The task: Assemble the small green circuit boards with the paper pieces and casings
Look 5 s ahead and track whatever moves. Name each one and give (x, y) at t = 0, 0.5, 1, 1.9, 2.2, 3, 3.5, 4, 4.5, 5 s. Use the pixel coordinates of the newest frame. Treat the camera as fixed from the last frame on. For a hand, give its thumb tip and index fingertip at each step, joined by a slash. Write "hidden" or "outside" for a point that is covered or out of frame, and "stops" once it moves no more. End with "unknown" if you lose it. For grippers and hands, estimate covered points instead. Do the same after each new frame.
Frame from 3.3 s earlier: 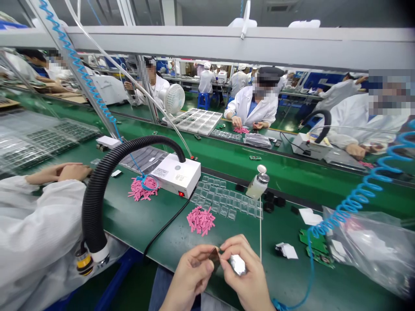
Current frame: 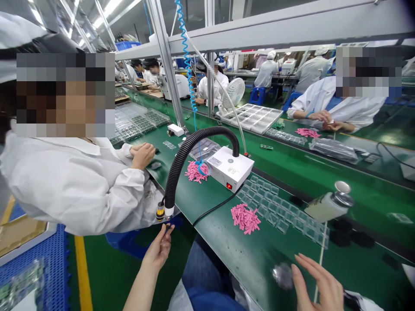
small dark LCD glass: (168, 226) (170, 223) (170, 229) (252, 255) (250, 252) (240, 254) (248, 256) (246, 257) (230, 252) (230, 251)
clear plastic casing: hidden hidden hidden (241, 274) (231, 252) (238, 253) (246, 255) (245, 257) (230, 252) (230, 251)
left hand: (166, 225)/(169, 223) (168, 217)/(170, 215) (167, 231)/(173, 225) (256, 259)/(252, 245) (225, 222)/(239, 226) (237, 229)/(244, 233) (244, 234)/(252, 232) (244, 237)/(251, 236) (231, 234)/(233, 237) (233, 235)/(234, 237)
right hand: (294, 270)/(295, 260) (294, 273)/(294, 263) (285, 277)/(291, 306) (258, 265)/(258, 256) (254, 263)/(255, 257) (240, 258)/(244, 255) (251, 265)/(251, 256) (244, 267)/(247, 257) (263, 225)/(260, 226) (267, 228)/(266, 230)

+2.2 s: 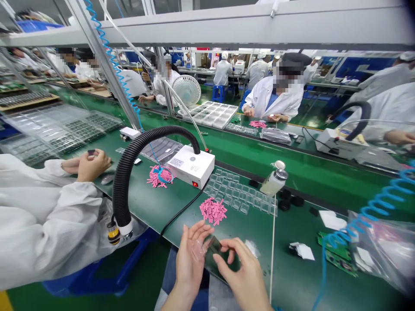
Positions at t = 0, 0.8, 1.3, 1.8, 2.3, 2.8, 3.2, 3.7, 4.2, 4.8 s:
small dark LCD glass: (214, 245) (206, 250) (214, 250) (213, 251) (199, 251) (199, 251) (198, 251) (199, 254) (207, 260) (208, 263)
clear plastic casing: (197, 251) (205, 250) (213, 249) (213, 251) (199, 251) (199, 251) (198, 251) (199, 254) (207, 260) (208, 263)
pink rubber connector strip: hidden hidden hidden hidden (226, 214) (226, 216) (227, 216) (227, 215) (211, 243) hidden
left hand: (189, 224)/(203, 223) (202, 227)/(209, 228) (209, 230)/(216, 225) (210, 232)/(217, 229) (199, 233)/(200, 235) (201, 233)/(201, 235) (199, 234)/(202, 233) (200, 236)/(203, 237) (205, 231)/(220, 242) (207, 234)/(218, 245)
right hand: (218, 254)/(218, 248) (205, 255)/(210, 250) (218, 256)/(217, 249) (213, 261)/(215, 251) (228, 214)/(226, 217) (231, 216)/(231, 219) (232, 217)/(231, 219) (234, 215)/(231, 216) (217, 243)/(215, 251) (212, 254)/(209, 258)

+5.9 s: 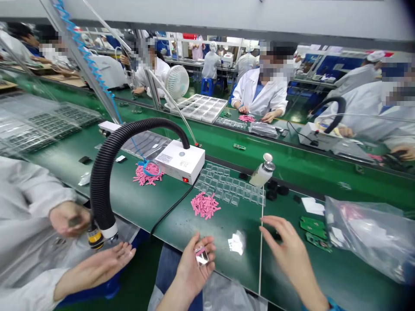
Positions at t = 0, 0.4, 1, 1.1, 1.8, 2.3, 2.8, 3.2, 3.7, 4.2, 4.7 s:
small dark LCD glass: (202, 257) (205, 256) (215, 263) (217, 265) hidden hidden hidden hidden hidden hidden hidden
clear plastic casing: (202, 257) (205, 255) (215, 262) (217, 264) hidden hidden hidden hidden hidden hidden hidden
pink rubber connector strip: (200, 251) (204, 250) (214, 256) (216, 258) hidden hidden hidden hidden hidden hidden hidden
white square paper piece: (290, 237) (290, 237) (290, 237) (290, 234) (236, 248) (233, 254) (233, 255) (225, 242) (224, 240) (242, 256) (266, 276)
left hand: (202, 233)/(212, 239) (206, 232)/(216, 238) (218, 239)/(226, 247) (220, 239)/(229, 249) (237, 248)/(238, 239) (233, 251)/(235, 249) (234, 251)/(236, 249) (223, 241)/(227, 238) (221, 238)/(225, 233) (239, 259)/(239, 247) (252, 270)/(258, 262)
right hand: (263, 229)/(261, 225) (290, 237)/(290, 229) (291, 239)/(286, 223) (292, 237)/(285, 224) (237, 256)/(238, 232) (236, 245)/(227, 243) (235, 247)/(230, 248) (254, 235)/(252, 242) (242, 239)/(240, 231) (241, 266)/(244, 257) (265, 290)/(268, 273)

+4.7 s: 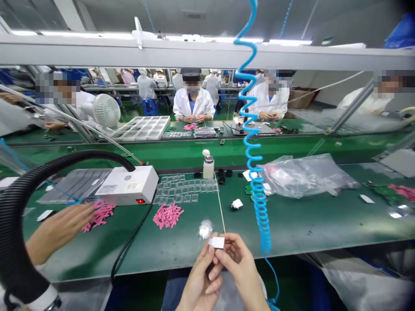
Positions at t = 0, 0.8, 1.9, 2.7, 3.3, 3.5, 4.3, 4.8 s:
white square paper piece: (218, 243) (196, 232) (186, 224) (188, 225) (188, 224) (189, 222) (193, 236) (191, 238)
small white backing strip: hidden hidden (190, 226) (192, 227) (194, 226) (196, 225) (200, 222) (200, 225)
left hand: (211, 247)/(214, 237) (193, 233)/(195, 231) (179, 223)/(187, 218) (180, 224)/(190, 218) (181, 222)/(189, 216) (182, 223)/(188, 215) (181, 220)/(191, 216) (184, 222)/(191, 218)
right hand: (216, 252)/(219, 240) (196, 238)/(197, 230) (215, 205)/(212, 231) (216, 205)/(212, 229) (216, 213)/(212, 231) (195, 231)/(200, 224) (200, 240)/(193, 230) (193, 243)/(191, 237)

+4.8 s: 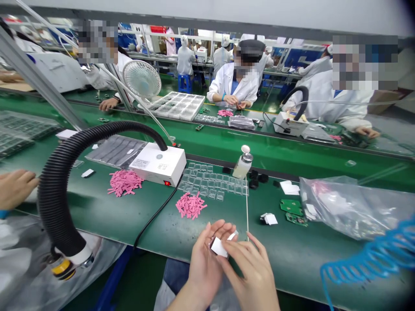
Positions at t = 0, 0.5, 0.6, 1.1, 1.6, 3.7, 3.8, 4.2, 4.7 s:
small green circuit board: (292, 209) (292, 209) (292, 209) (292, 209) (292, 209) (293, 206) (292, 205) (294, 205) (274, 214)
right hand: (222, 255)/(220, 247) (220, 256)/(219, 249) (219, 257)/(217, 249) (227, 255)/(219, 249) (227, 257)/(219, 254) (292, 211)/(290, 205) (289, 210)/(296, 202) (294, 211)/(295, 201) (283, 208)/(270, 203)

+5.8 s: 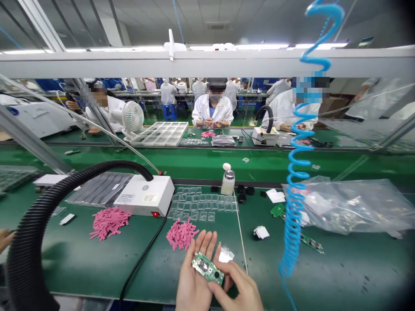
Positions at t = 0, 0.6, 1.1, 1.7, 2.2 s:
small green circuit board: (208, 269) (209, 267) (224, 275) (230, 273) (228, 274)
left hand: (197, 242)/(204, 232) (199, 243)/(206, 235) (209, 249)/(223, 240) (216, 270)/(220, 270) (219, 271)/(222, 276)
right hand: (210, 279)/(211, 270) (212, 279)/(213, 271) (214, 278)/(212, 271) (222, 276)/(221, 269) (226, 265)/(224, 276)

